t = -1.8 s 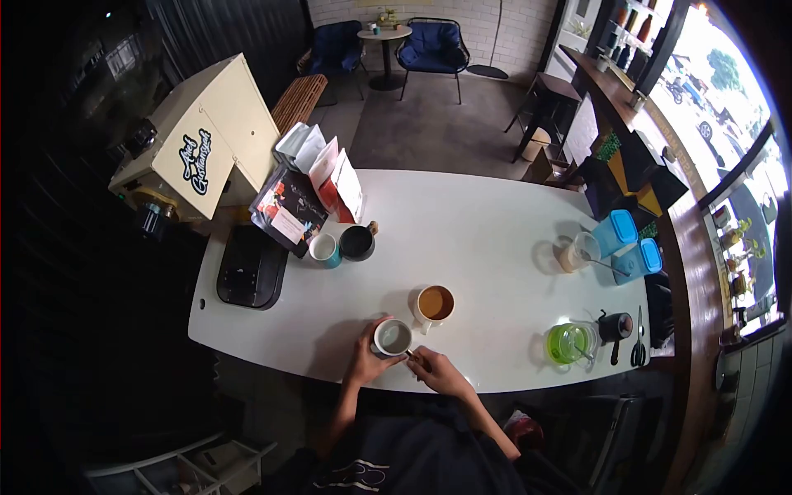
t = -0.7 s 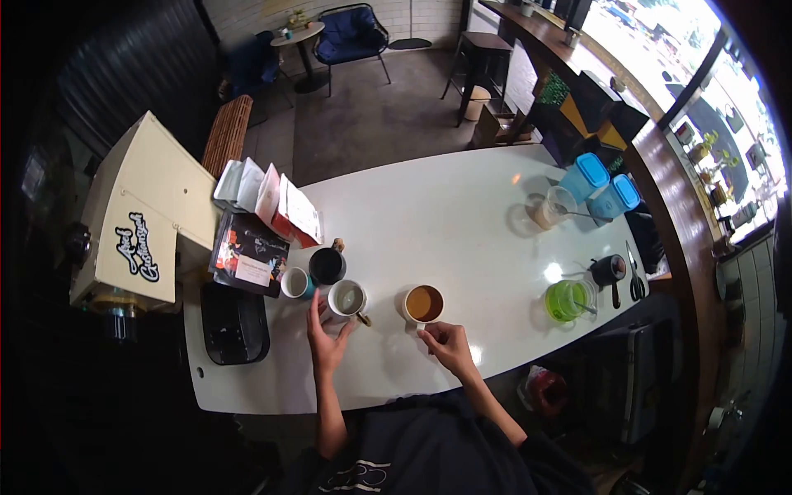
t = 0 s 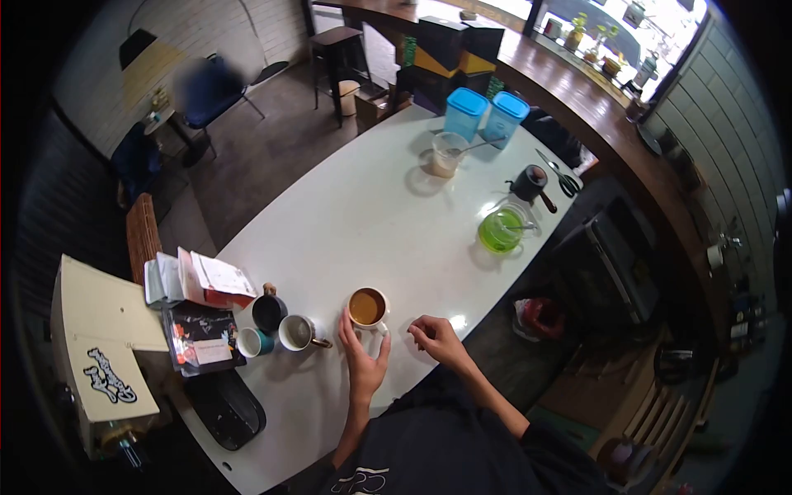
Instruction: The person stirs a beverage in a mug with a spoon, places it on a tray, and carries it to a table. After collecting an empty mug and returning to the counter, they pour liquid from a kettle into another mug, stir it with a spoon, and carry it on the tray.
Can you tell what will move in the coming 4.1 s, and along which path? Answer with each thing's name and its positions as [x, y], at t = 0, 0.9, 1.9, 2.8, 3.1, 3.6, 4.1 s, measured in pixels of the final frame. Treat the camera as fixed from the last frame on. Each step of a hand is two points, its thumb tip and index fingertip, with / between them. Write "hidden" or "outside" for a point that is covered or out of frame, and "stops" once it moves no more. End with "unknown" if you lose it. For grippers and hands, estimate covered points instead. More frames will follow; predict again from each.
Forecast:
white mug of brown beverage: [368, 308] [411, 260] stops
large metal spoon: [479, 145] [479, 145] [472, 147] [476, 144] [482, 143] [447, 213] [478, 150]
left hand: [389, 336]/[346, 308] [431, 271]/[394, 234] [468, 160]/[434, 128] [437, 152]/[411, 133] [404, 234]/[376, 218] [438, 259]/[391, 244] [434, 261]/[395, 244]
right hand: [410, 327]/[411, 331] [540, 197]/[536, 200] [485, 140]/[480, 144] [496, 135]/[488, 139] [512, 129]/[501, 134] [473, 195]/[465, 202] [506, 140]/[496, 145]

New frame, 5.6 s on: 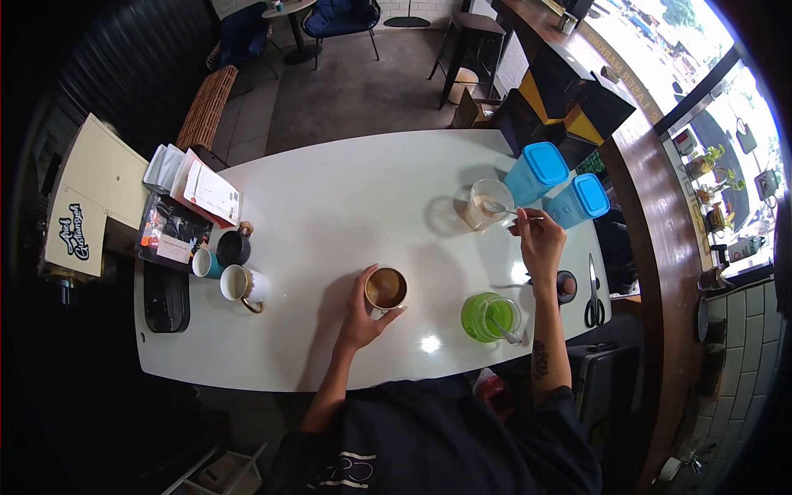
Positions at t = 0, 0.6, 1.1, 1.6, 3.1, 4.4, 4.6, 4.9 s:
white mug of brown beverage: [386, 290] [386, 289] [387, 289] [387, 290] [388, 291] [398, 293] [399, 296] [398, 306]
large metal spoon: [509, 212] [510, 212] [517, 216] [426, 279] [519, 223] stops
black gooseneck kettle: [564, 287] [564, 287] [564, 287] [564, 287] [556, 289] [550, 277] [523, 276] [472, 276]
left hand: [402, 309]/[376, 266] [402, 309]/[376, 267] [402, 309]/[375, 267] [403, 310]/[376, 267] [407, 312]/[383, 273] [414, 315]/[390, 274] [414, 319]/[391, 276] [411, 326]/[389, 286]
right hand: [519, 211]/[519, 214] [530, 211]/[524, 212] [554, 223]/[541, 221] [462, 280]/[453, 281] [554, 308]/[578, 273] [550, 305]/[572, 265] [530, 308]/[546, 263] [488, 307]/[482, 264]

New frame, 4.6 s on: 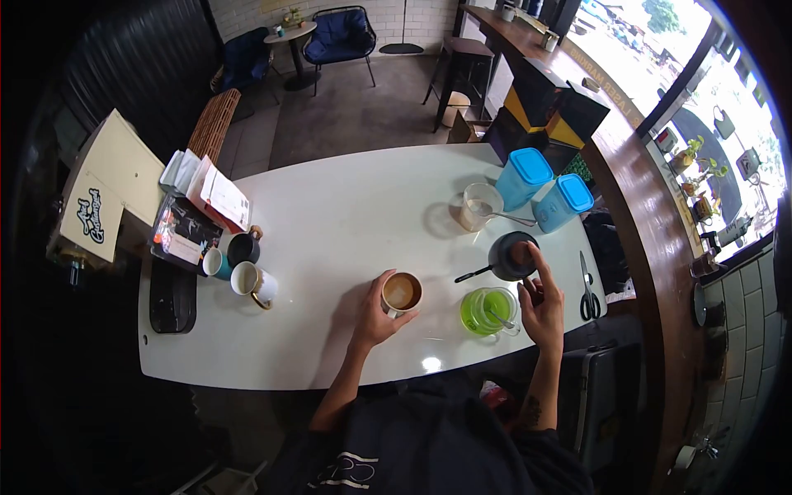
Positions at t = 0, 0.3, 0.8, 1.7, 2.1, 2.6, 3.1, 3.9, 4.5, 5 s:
black gooseneck kettle: [514, 256] [458, 257] [444, 251] [454, 248] [455, 247] [451, 251] [446, 256] [458, 255] [464, 260] [470, 263]
right hand: [523, 289]/[533, 243] [484, 288]/[475, 246] [471, 282]/[456, 245] [479, 282]/[465, 244] [479, 281]/[465, 243] unknown

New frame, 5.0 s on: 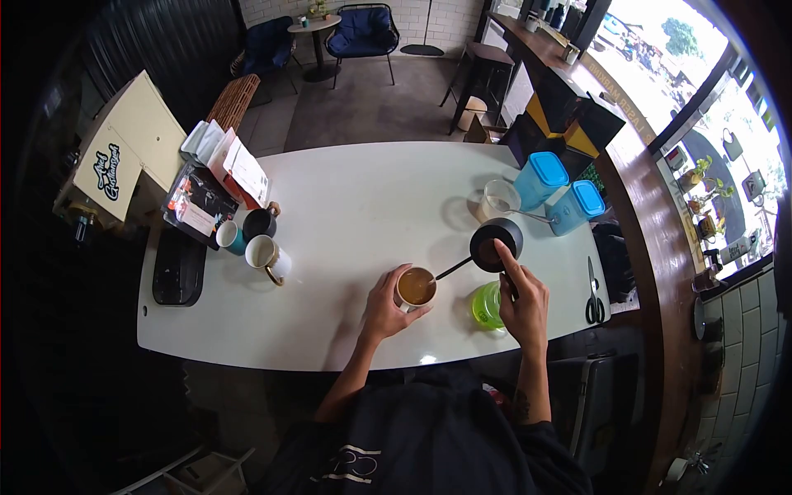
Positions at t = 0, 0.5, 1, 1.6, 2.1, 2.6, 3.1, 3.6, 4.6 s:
black gooseneck kettle: [496, 245] [495, 245] [493, 249] [521, 260] [565, 288] [554, 293] stops
small metal stirring spoon: hidden hidden hidden [512, 312] [512, 312] [512, 312] [519, 317] [518, 301] [429, 294]
left hand: [429, 306]/[410, 266] [430, 307]/[410, 264] [429, 307]/[409, 266] [425, 310]/[407, 268] [425, 316]/[408, 272] [425, 315]/[407, 273] [424, 315]/[409, 272] [419, 318]/[407, 274] [417, 320]/[409, 274]
right hand: [505, 278]/[499, 240] [505, 282]/[498, 241] [500, 281]/[505, 237] [530, 287]/[549, 247] [566, 305]/[589, 280] [551, 310]/[572, 292] [538, 321]/[537, 335] [531, 307]/[534, 321] [433, 299]/[435, 294]

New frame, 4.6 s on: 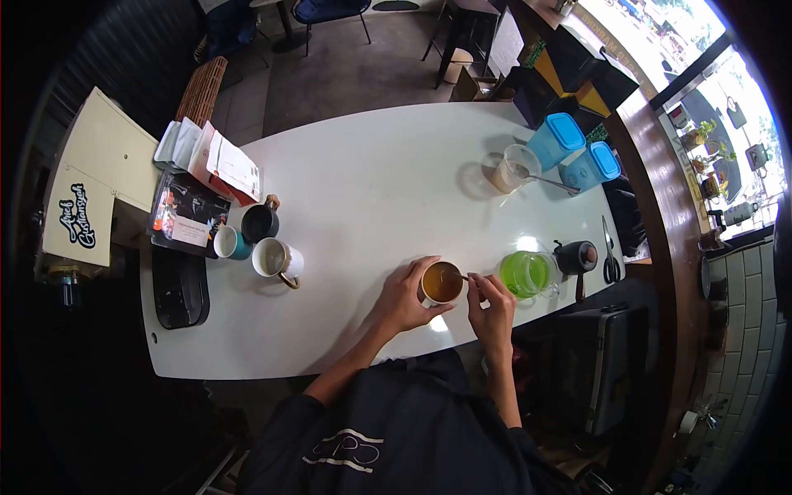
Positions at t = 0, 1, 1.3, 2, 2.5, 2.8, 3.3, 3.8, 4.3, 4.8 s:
right hand: [470, 284]/[471, 278] [470, 287]/[466, 279] [467, 294]/[462, 285] [469, 287]/[464, 278] [458, 292]/[454, 281] [464, 285]/[462, 277] [463, 288]/[458, 281] [461, 283]/[458, 279] [460, 280]/[458, 276] [465, 276]/[463, 270]

